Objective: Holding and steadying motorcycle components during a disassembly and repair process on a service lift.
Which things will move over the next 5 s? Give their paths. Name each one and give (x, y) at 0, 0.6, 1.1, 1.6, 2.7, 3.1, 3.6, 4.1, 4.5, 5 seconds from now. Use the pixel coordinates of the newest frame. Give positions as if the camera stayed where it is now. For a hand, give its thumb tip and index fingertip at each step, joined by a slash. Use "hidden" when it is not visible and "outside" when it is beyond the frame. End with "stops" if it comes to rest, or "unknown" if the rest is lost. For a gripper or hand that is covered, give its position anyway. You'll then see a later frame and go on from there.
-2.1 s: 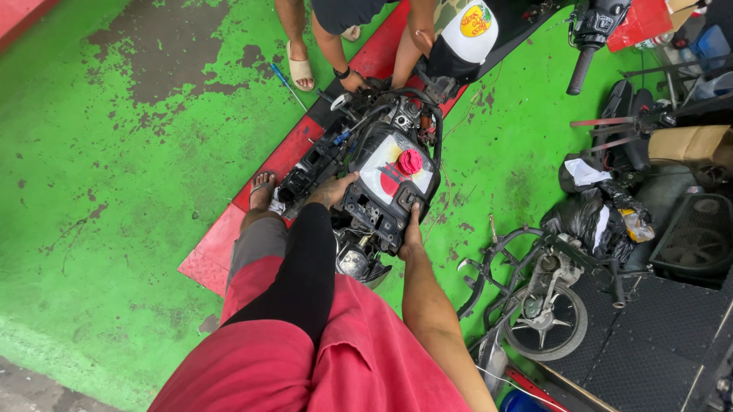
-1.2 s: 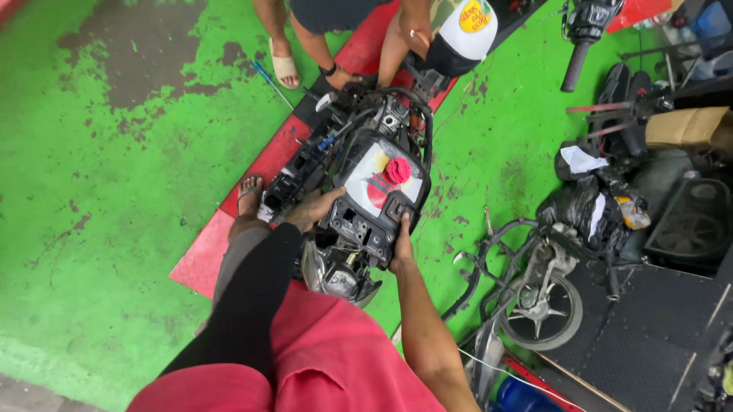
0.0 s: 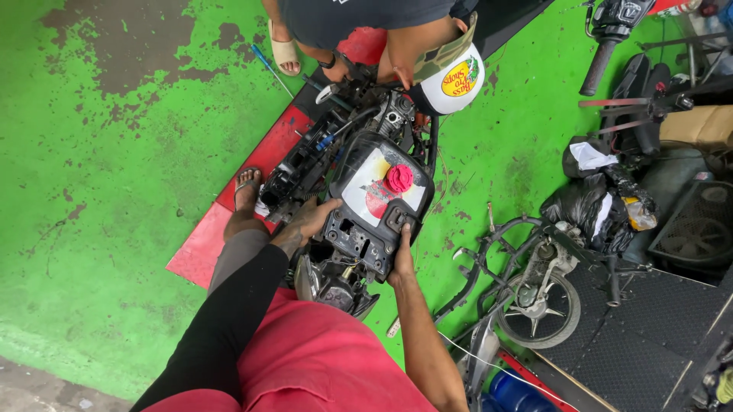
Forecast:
black scooter rear frame with fuel tank: (383, 193) (380, 192) (372, 196) (370, 195) (367, 196) (369, 196) (371, 196) stops
left hand: (345, 199)/(324, 201) (345, 196)/(321, 198) (339, 199)/(318, 197) (338, 200)/(319, 200) (327, 201)/(311, 202) (328, 201)/(313, 203) (329, 200)/(312, 200) (335, 201)/(314, 197) (267, 195)/(261, 194) (190, 255)/(175, 256)
right hand: (405, 219)/(382, 231) (402, 218)/(380, 229) (393, 220)/(373, 236) (389, 222)/(367, 238) (389, 223)/(368, 240) (391, 222)/(370, 239) (391, 222)/(370, 238) (395, 220)/(374, 236) stops

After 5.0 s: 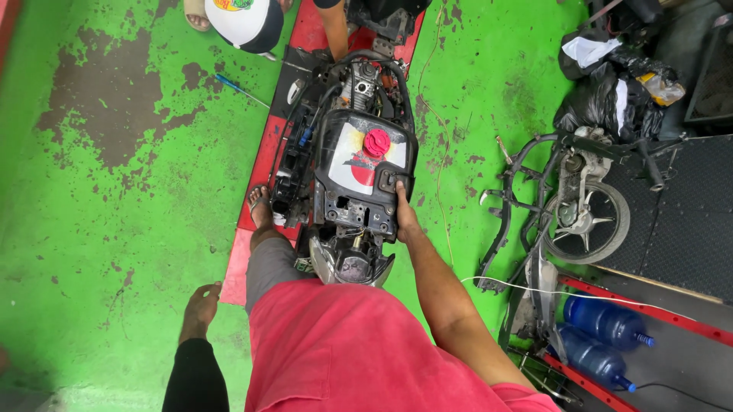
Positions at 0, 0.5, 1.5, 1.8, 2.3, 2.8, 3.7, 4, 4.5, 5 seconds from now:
black scooter rear frame with fuel tank: (366, 164) (366, 162) (364, 163) (364, 164) (364, 163) (363, 162) (348, 163) (335, 164) (337, 162) (328, 164)
left hand: (225, 277)/(215, 282) (324, 172)/(307, 178) (318, 180)/(310, 183) (316, 182)/(315, 190) (319, 179)/(318, 189) (315, 181)/(313, 187) (306, 178)/(285, 177) (307, 176)/(277, 173) (295, 175)/(264, 175) (298, 178)/(266, 176)
right hand: (390, 176)/(384, 199) (390, 175)/(383, 195) (389, 178)/(384, 202) (392, 179)/(384, 202) (391, 178)/(380, 200) (392, 179)/(381, 202) (381, 181)/(364, 201) (381, 184)/(360, 198) (384, 186)/(360, 202) (364, 187)/(347, 205)

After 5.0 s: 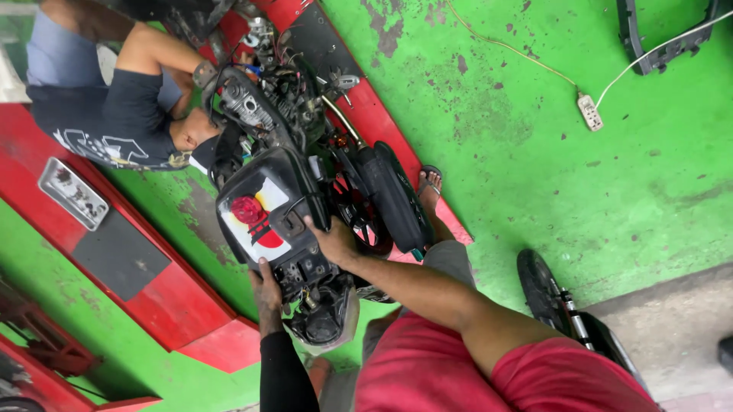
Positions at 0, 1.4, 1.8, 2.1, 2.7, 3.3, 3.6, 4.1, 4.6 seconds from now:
black scooter rear frame with fuel tank: (270, 220) (275, 214) (269, 218) (266, 217) (277, 216) (289, 212) (283, 212) (281, 209) (273, 209)
left hand: (261, 255)/(255, 262) (256, 243)/(273, 249) (247, 263)/(267, 258) (246, 264)/(261, 260) (257, 258)/(281, 260) (270, 250)/(286, 252) (271, 246)/(283, 249) (271, 242)/(283, 247) (262, 244)/(275, 250)
right hand: (301, 219)/(315, 233) (318, 214)/(325, 227) (310, 227)/(314, 234) (311, 225)/(312, 229) (320, 221)/(322, 221) (333, 209)/(340, 220) (321, 208)/(334, 224) (316, 205)/(329, 224) (316, 206)/(324, 221)

